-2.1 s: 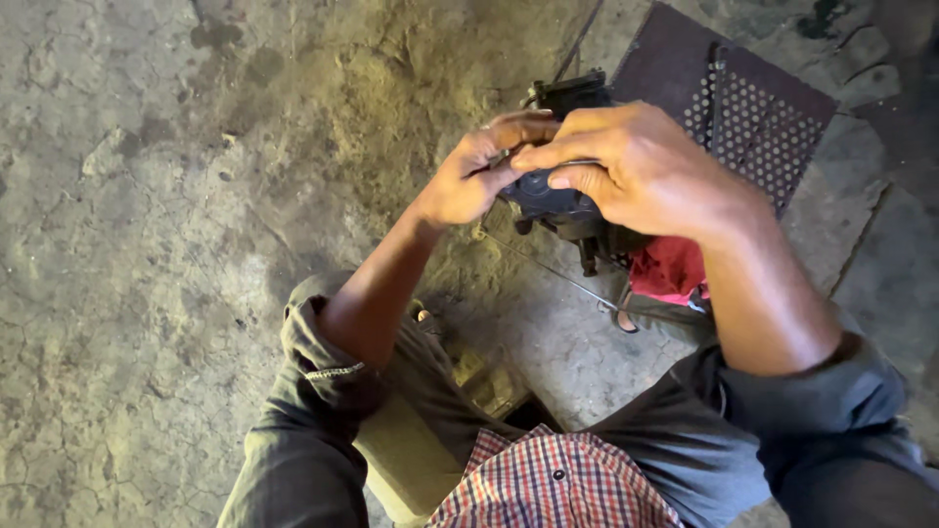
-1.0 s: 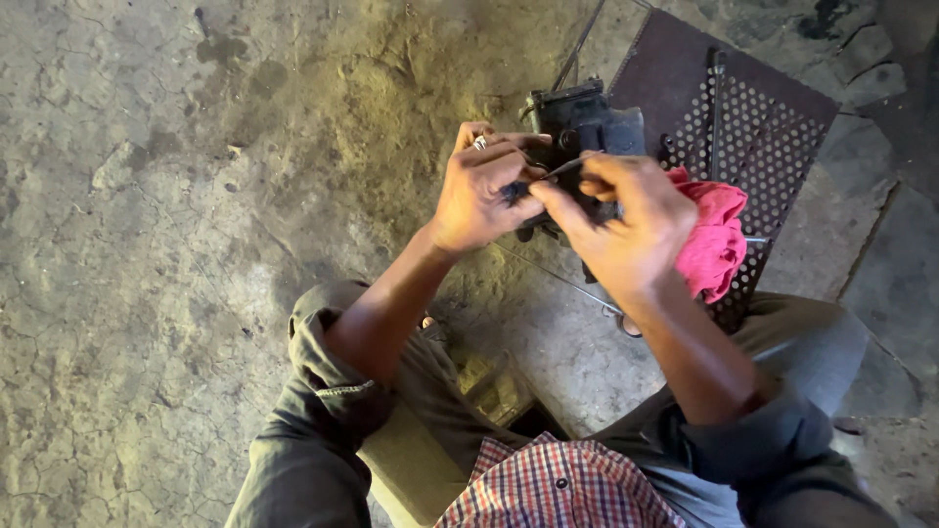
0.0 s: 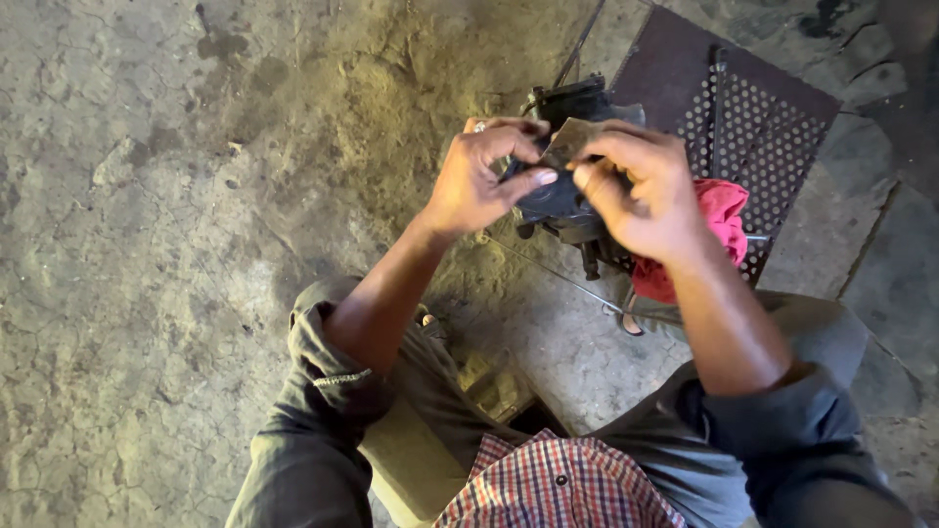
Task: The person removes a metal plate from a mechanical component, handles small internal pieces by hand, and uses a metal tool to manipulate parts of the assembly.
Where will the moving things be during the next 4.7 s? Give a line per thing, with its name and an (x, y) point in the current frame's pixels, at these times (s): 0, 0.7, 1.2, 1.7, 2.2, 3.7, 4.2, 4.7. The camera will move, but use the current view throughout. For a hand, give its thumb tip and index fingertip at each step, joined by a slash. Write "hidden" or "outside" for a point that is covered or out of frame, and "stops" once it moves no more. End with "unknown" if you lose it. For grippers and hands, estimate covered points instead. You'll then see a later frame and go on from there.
flat metal strip tool: (578, 142) (584, 147) (560, 162) (571, 160) hidden (739, 145) (727, 149) (702, 164)
left hand: (548, 178)/(535, 162) (521, 180)/(541, 154) (536, 193)/(544, 168) (545, 177)/(538, 164) (526, 177)/(547, 169) (532, 190)/(534, 178) stops
right hand: (569, 172)/(566, 150) (553, 164)/(551, 138) (542, 192)/(535, 153) (537, 171)/(574, 144) (556, 170)/(540, 162) (731, 136)/(731, 132) (726, 140)/(746, 122) (706, 147)/(737, 113)

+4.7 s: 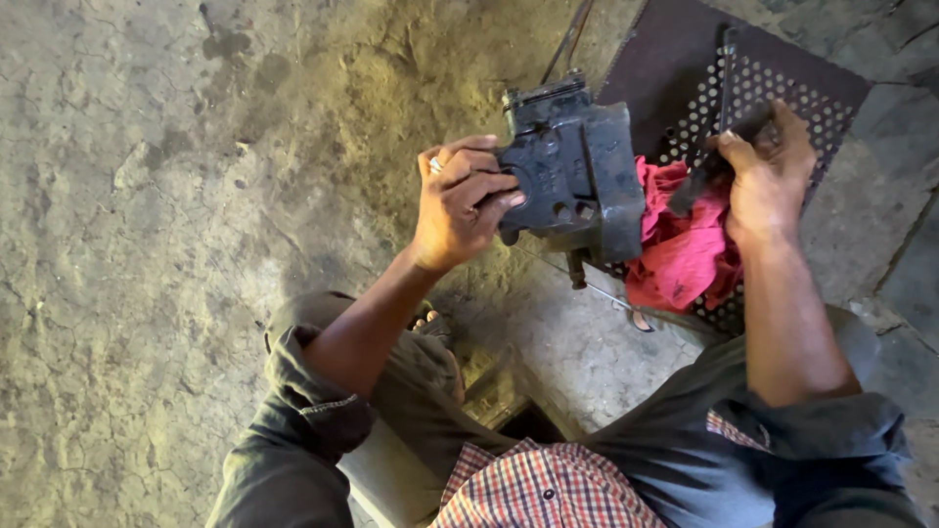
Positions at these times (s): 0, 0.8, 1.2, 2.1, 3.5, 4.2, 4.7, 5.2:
dark cast-metal gearbox housing: (569, 173) (565, 178) (567, 176) (550, 174) (558, 172) (558, 170) (560, 165) (566, 159)
flat metal strip tool: (719, 158) (670, 180) (654, 170) (653, 159) stops
left hand: (518, 198)/(513, 185) (521, 207)/(518, 187) (516, 207)/(519, 184) (465, 163)/(467, 150) (512, 198)/(515, 178) (512, 196)/(513, 179) (509, 196)/(509, 172) (497, 195)/(491, 176)
right hand: (724, 139)/(762, 100) (664, 178)/(687, 135) (660, 178)/(674, 148) (599, 204)/(599, 193) (559, 220)/(565, 204) (555, 215)/(563, 205) (558, 215)/(562, 202) (558, 207)/(565, 197)

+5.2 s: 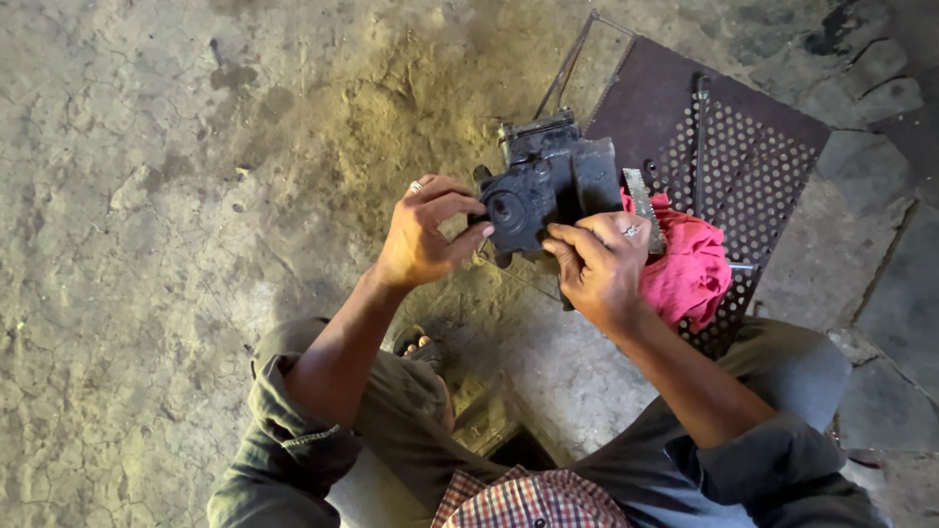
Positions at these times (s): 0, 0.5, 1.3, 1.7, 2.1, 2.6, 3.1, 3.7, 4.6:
right hand: (545, 240)/(552, 231) (571, 231)/(575, 217) stops

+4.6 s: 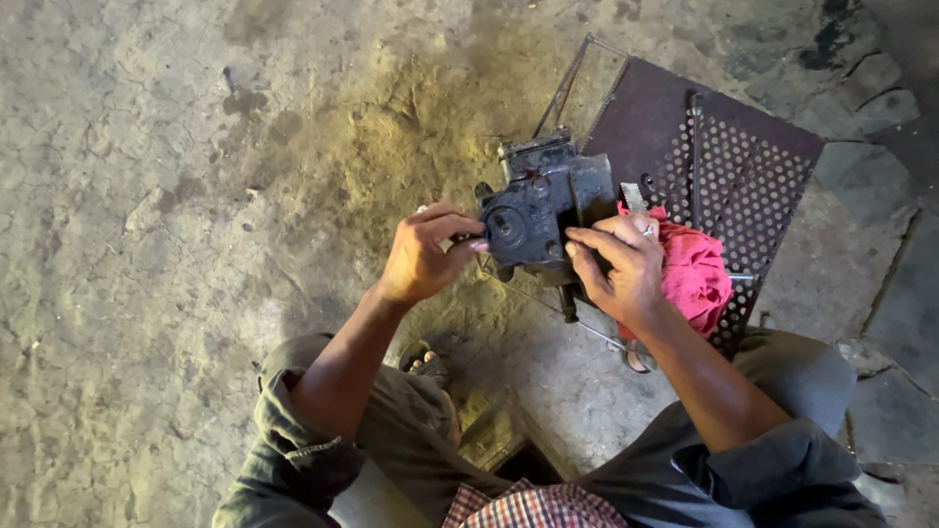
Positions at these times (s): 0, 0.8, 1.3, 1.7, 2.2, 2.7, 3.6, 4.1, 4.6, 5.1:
dark cast-metal gearbox housing: (547, 210) (547, 210) (546, 210) (547, 209) (546, 210) (547, 211) (546, 212) (548, 239) (536, 245) (545, 251)
left hand: (481, 246)/(477, 227) (485, 245)/(470, 230) (481, 246)/(477, 228) (487, 248)/(465, 229) (481, 245)/(468, 230) (480, 243)/(478, 231) (467, 242)/(475, 231) (480, 234)/(474, 219) (479, 213)/(479, 204) (486, 227)/(484, 217)
right hand: (571, 246)/(573, 232) (571, 243)/(573, 231) (569, 245)/(571, 233) (571, 245)/(571, 231) (571, 245)/(571, 231) (570, 244)/(571, 232) (570, 246)/(572, 232) (538, 222)/(539, 188) (521, 223)/(527, 205) (525, 229)/(532, 212)

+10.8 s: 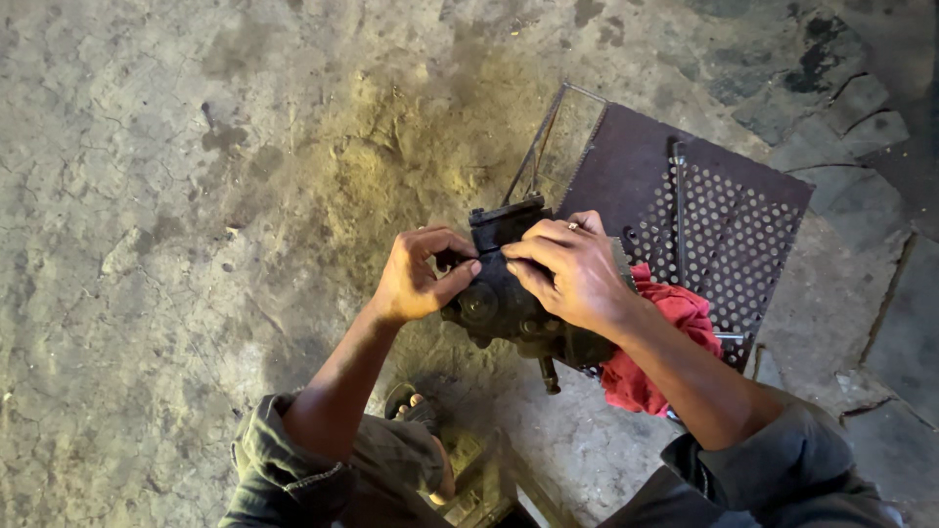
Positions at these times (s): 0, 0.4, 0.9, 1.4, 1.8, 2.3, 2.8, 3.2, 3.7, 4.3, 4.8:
dark cast-metal gearbox housing: (530, 289) (530, 288) (530, 287) (530, 289) (528, 287) (523, 281) (520, 275) (525, 270) (525, 278) (521, 283) (543, 241)
left hand: (472, 269)/(469, 259) (473, 268)/(470, 258) (473, 270)/(470, 257) (475, 271)/(474, 258) (475, 268)/(473, 254) (475, 267)/(472, 257) (473, 252)/(452, 222) (466, 245)/(472, 255) (477, 255)/(488, 264) (478, 250)/(492, 259) (485, 231)/(478, 179)
right hand: (512, 270)/(512, 256) (505, 266)/(519, 257) (512, 268)/(512, 253) (508, 269)/(514, 256) (502, 261)/(516, 258) (540, 337)/(535, 319) (557, 279)/(570, 265) (561, 234)/(568, 234) (559, 226)/(558, 235) (564, 231)/(566, 252) (610, 223)/(610, 215)

